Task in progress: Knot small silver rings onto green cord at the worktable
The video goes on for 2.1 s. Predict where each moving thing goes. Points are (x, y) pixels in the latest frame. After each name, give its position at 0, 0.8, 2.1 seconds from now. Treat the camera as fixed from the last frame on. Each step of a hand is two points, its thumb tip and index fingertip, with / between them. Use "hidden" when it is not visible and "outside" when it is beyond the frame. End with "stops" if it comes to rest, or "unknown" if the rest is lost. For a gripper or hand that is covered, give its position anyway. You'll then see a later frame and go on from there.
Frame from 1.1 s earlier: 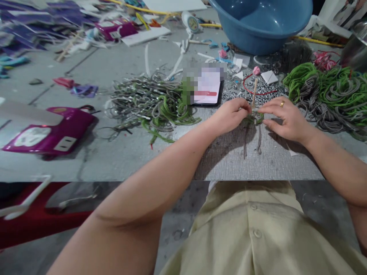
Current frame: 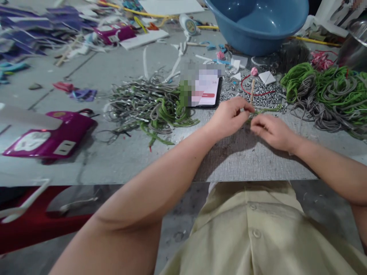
left hand: (245, 113)/(253, 114) (253, 113)/(258, 115) (248, 118)/(251, 120)
right hand: (248, 128)/(251, 133) (254, 115)/(260, 108) (254, 126)/(253, 125)

